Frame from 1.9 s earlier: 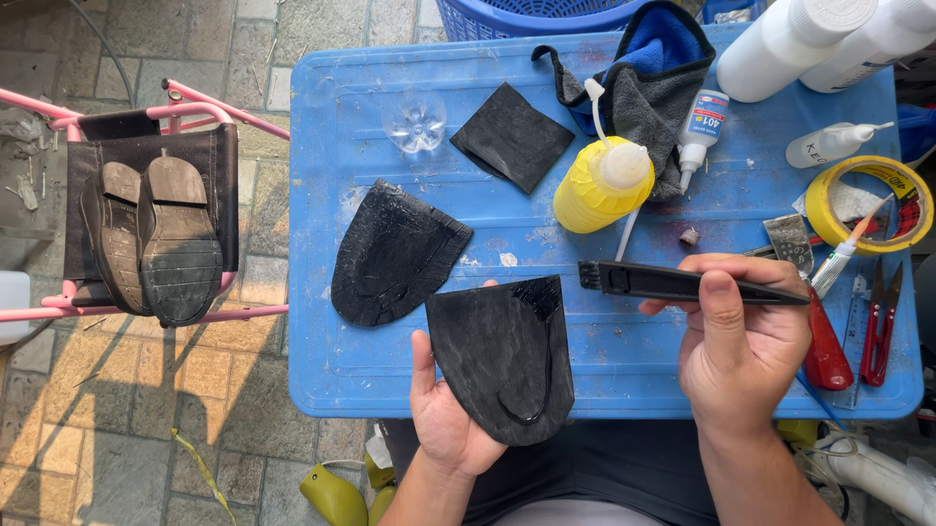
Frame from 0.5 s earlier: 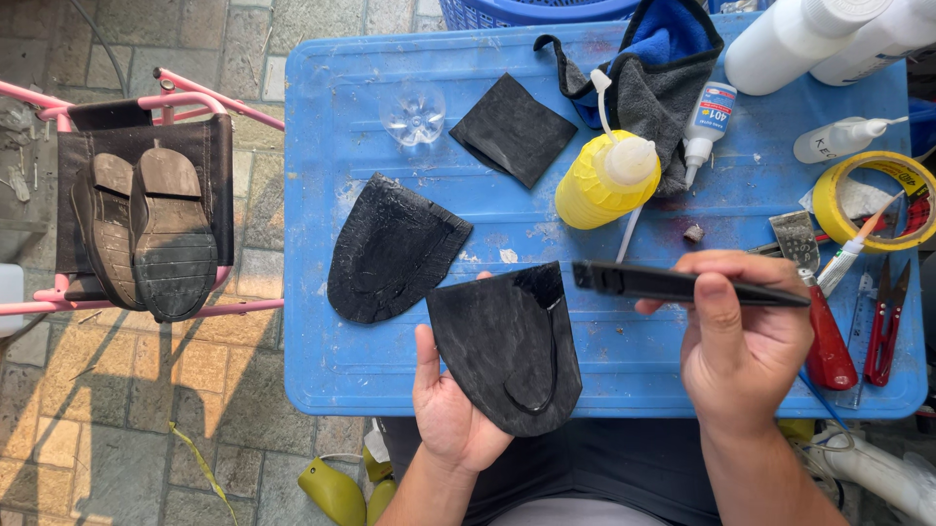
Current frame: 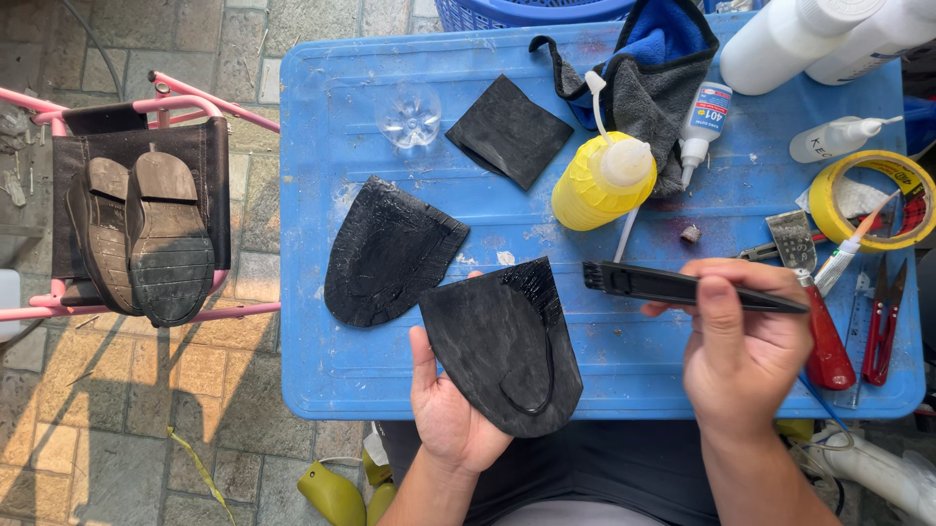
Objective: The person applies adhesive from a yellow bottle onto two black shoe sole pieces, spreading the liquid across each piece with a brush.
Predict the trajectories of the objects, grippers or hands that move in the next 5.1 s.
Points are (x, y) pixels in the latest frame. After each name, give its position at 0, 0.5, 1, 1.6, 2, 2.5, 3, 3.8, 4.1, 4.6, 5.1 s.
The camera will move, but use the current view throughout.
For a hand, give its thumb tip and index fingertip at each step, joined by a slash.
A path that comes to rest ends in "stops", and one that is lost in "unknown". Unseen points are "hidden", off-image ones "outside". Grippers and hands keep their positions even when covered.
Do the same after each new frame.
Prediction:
black rubber sole piece: (505, 343) (501, 330) (494, 326) (482, 316) (477, 311) (461, 303) (444, 310) (482, 353) stops
black plastic brush: (687, 289) (666, 317) (641, 333) (643, 335) (650, 344) (680, 334) (579, 404) (686, 311) (651, 305) (677, 295) (698, 304)
left hand: (413, 327)/(480, 282) (409, 329)/(479, 287) (403, 333)/(486, 291) (388, 335)/(433, 269) (386, 335)/(419, 264) (369, 335)/(387, 269) (395, 349)/(425, 306) (386, 336)/(488, 304) (390, 336)/(506, 306) (389, 341)/(488, 303) (391, 354)/(487, 293)
right hand: (710, 285)/(704, 280) (684, 315)/(682, 308) (665, 325)/(659, 313) (662, 330)/(657, 321) (677, 340)/(668, 332) (713, 325)/(704, 324) (559, 370)/(543, 366) (709, 285)/(682, 279) (653, 303)/(648, 282) (686, 279)/(692, 273) (705, 291)/(723, 292)

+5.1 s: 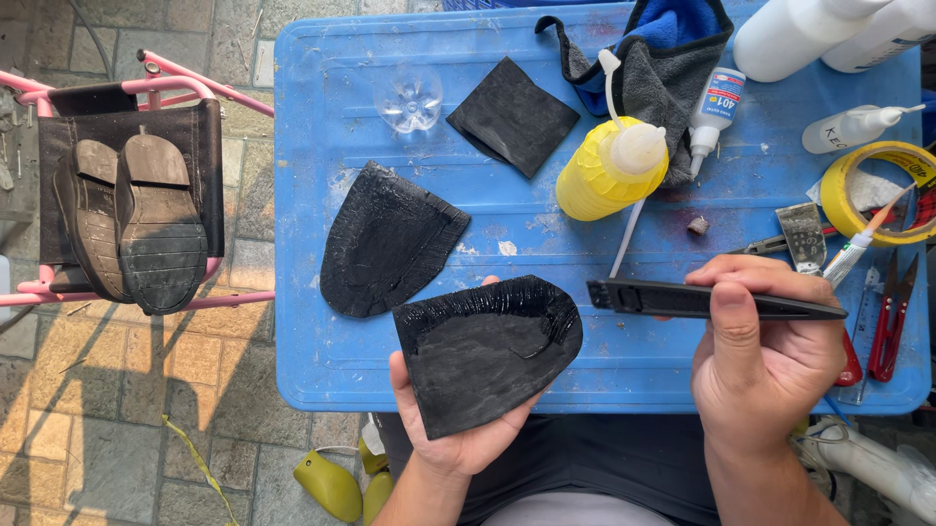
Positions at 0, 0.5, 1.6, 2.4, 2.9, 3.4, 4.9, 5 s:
black rubber sole piece: (486, 352) (491, 353) (486, 346) (482, 336) (481, 336) (501, 329) (471, 351) (473, 349)
black plastic brush: (711, 302) (713, 283) (667, 312) (626, 346) (651, 337) (616, 382) (616, 295) (652, 305)
yellow glue squeeze bottle: (610, 171) (610, 171) (610, 171) (610, 171) (610, 171) (610, 171) (597, 210) (630, 222)
left hand: (393, 349)/(491, 288) (401, 357)/(496, 287) (396, 365)/(480, 287) (391, 357)/(476, 283) (391, 353)/(470, 281) (415, 380)/(460, 272) (346, 343)/(474, 288) (350, 341)/(477, 287)
right hand: (719, 289)/(737, 290) (732, 278)/(744, 269) (676, 297)/(703, 302) (624, 338)/(668, 338) (652, 324)/(695, 332) (578, 366)/(555, 344) (662, 191)/(592, 186) (698, 218)/(640, 197)

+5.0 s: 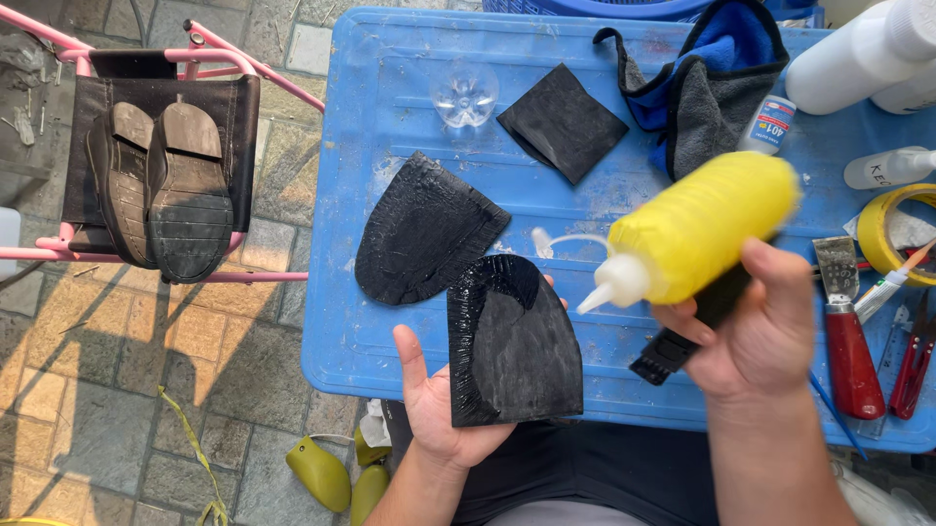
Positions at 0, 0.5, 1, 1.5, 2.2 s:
black rubber sole piece: (512, 345) (530, 346) (530, 345) (527, 338) (539, 335)
black plastic brush: (703, 316) (790, 351) (792, 351) hidden hidden
yellow glue squeeze bottle: (698, 229) (727, 286) (723, 286) (733, 308) (735, 314)
left hand: (390, 326)/(519, 284) (406, 331)/(535, 320) (405, 329)/(526, 299) (398, 319)/(529, 282) (411, 313)/(544, 279)
right hand: (763, 232)/(699, 208) (700, 336)/(766, 243) (686, 328)/(763, 251) (700, 351)/(776, 271) (699, 352)/(779, 285)

